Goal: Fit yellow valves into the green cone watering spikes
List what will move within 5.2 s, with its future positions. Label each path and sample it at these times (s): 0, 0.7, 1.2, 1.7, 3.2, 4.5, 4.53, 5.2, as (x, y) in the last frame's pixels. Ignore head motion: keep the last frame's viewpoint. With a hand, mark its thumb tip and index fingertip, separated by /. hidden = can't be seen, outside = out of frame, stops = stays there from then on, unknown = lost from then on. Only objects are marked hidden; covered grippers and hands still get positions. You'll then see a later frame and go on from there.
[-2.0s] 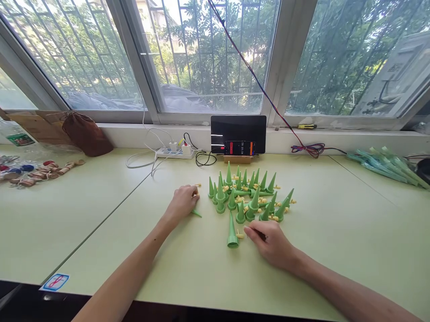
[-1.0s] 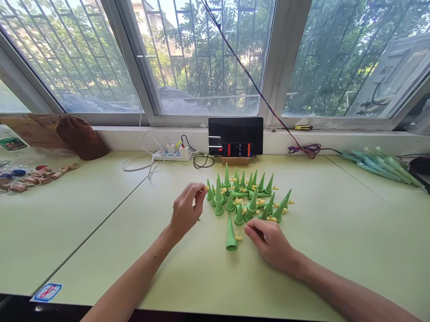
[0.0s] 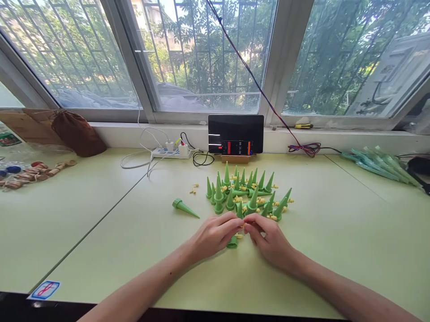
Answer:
green cone watering spike: (232, 241) (232, 241) (232, 241) (232, 232) (233, 216) (233, 221) stops
small yellow valve screw: (243, 224) (244, 224) (248, 218) (251, 217) (249, 220) (246, 222) stops
left hand: (237, 228)/(243, 228) (237, 224)/(239, 228) (238, 224)/(234, 227) (241, 241)/(235, 235) (236, 226)/(239, 212) (239, 233)/(239, 216) stops
right hand: (246, 222)/(243, 230) (245, 224)/(242, 225) (252, 218)/(248, 220) (253, 217)/(249, 218) (253, 223)/(249, 223) (247, 223)/(244, 223) stops

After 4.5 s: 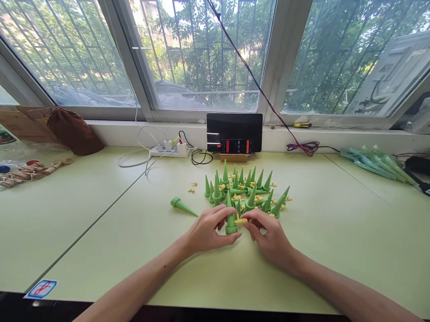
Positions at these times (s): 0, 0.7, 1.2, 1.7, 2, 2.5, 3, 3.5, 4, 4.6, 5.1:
right hand: (245, 221)/(242, 221) (246, 221)/(241, 222) (245, 222)/(242, 224) (245, 218)/(248, 232) (242, 223)/(246, 233) (243, 223)/(254, 237) (243, 223)/(249, 235) (243, 222)/(248, 235) (244, 222)/(244, 228) (243, 222)/(243, 228) (242, 224)/(241, 225)

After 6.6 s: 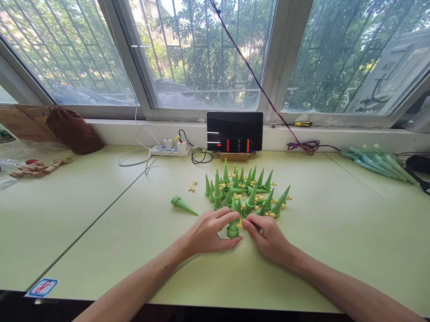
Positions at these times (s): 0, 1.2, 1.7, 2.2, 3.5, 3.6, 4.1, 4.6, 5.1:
green cone watering spike: (232, 224) (233, 222) (233, 222) (234, 224) (235, 224) (235, 222) (236, 223) (228, 217) (227, 212)
small yellow valve screw: (242, 224) (244, 223) (243, 224) (242, 224) (242, 225) (242, 223) (239, 219) (236, 215) (233, 207)
left hand: (238, 234)/(239, 221) (236, 232)/(239, 219) (235, 233)/(242, 220) (236, 235)/(241, 222) (238, 235)/(242, 223) (238, 234)/(243, 221) (236, 224)/(243, 217) (228, 215)/(234, 215) (229, 211)/(231, 209)
right hand: (245, 221)/(251, 235) (242, 223)/(243, 228) (241, 224)/(244, 231) (243, 224)/(252, 237) (243, 220)/(256, 238) (243, 220)/(253, 237) (242, 223)/(244, 232) (242, 221)/(252, 237) (242, 222)/(252, 238)

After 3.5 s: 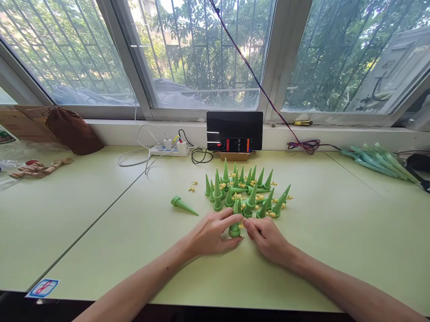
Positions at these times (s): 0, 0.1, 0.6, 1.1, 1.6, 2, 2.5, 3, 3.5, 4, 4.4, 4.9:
green cone watering spike: (235, 224) (235, 222) (236, 222) (228, 217) (227, 212) stops
green cone watering spike: (183, 205) (183, 205) (183, 205) (183, 205) (183, 205) (183, 205) (183, 205) (183, 205) (186, 206) (190, 191) (189, 195) (190, 194)
small yellow valve screw: (243, 224) (243, 223) (239, 219) (236, 215) (233, 207) (232, 207) stops
left hand: (238, 235)/(243, 222) (238, 233)/(243, 220) (236, 224)/(243, 216) (229, 215)/(234, 215) (229, 210)/(232, 209) (231, 213)/(235, 210) (209, 194)/(211, 197) (191, 205)/(189, 202) (178, 209)/(185, 209) (197, 191)/(197, 191) (193, 195)/(194, 192) (197, 197)/(195, 196)
right hand: (244, 219)/(256, 238) (244, 220)/(254, 237) (242, 222)/(244, 232) (242, 221)/(252, 237) (242, 221)/(252, 238) (242, 222)/(253, 238) (243, 222)/(252, 239) (243, 223)/(257, 237) stops

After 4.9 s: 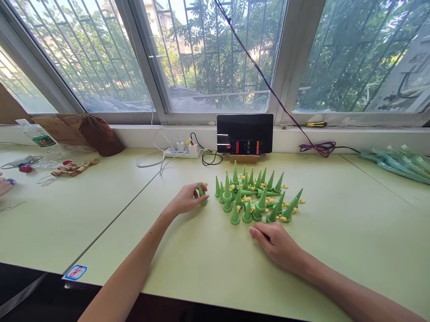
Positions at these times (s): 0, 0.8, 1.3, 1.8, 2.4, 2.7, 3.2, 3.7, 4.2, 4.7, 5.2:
green cone watering spike: (202, 194) (201, 188) (205, 193) (206, 190) (243, 229) (248, 222) (232, 224) (232, 228) (228, 232) (229, 255) (235, 255)
yellow T-shaped valve: hidden (204, 190) (208, 194) (210, 193) (222, 208) (229, 217) (244, 235) (246, 241) (247, 238) (250, 236) (250, 226)
left hand: (207, 197)/(206, 195) (207, 195)/(202, 196) (211, 196)/(210, 194) (213, 193)/(213, 194) (238, 235)/(239, 237) (247, 226)/(244, 229) (245, 226)/(239, 228) (238, 231)/(235, 226) (234, 234)/(219, 235) (244, 249)/(221, 256) (245, 231)/(224, 244)
right hand: (252, 228)/(267, 242) (249, 229)/(265, 244) (248, 228)/(265, 243) (248, 229)/(264, 243) (251, 224)/(261, 241) (257, 217)/(264, 235) (246, 236)/(243, 242) (247, 241)/(249, 247) (251, 240)/(249, 245) (251, 238)/(251, 243) (255, 224)/(250, 225)

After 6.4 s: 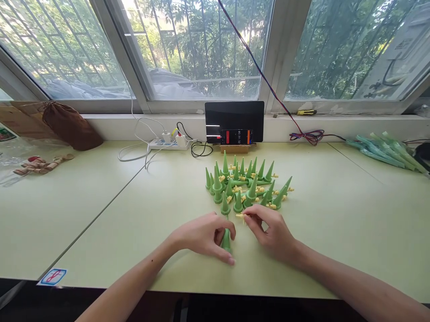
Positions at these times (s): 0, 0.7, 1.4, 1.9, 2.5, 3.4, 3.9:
green cone watering spike: (226, 242) (231, 225) (232, 219) stops
left hand: (234, 269)/(232, 245) (237, 244)/(238, 225) (239, 237)/(239, 219) (239, 234)/(238, 216) (237, 230)/(238, 214) (236, 231)/(240, 215) (235, 228)/(241, 211)

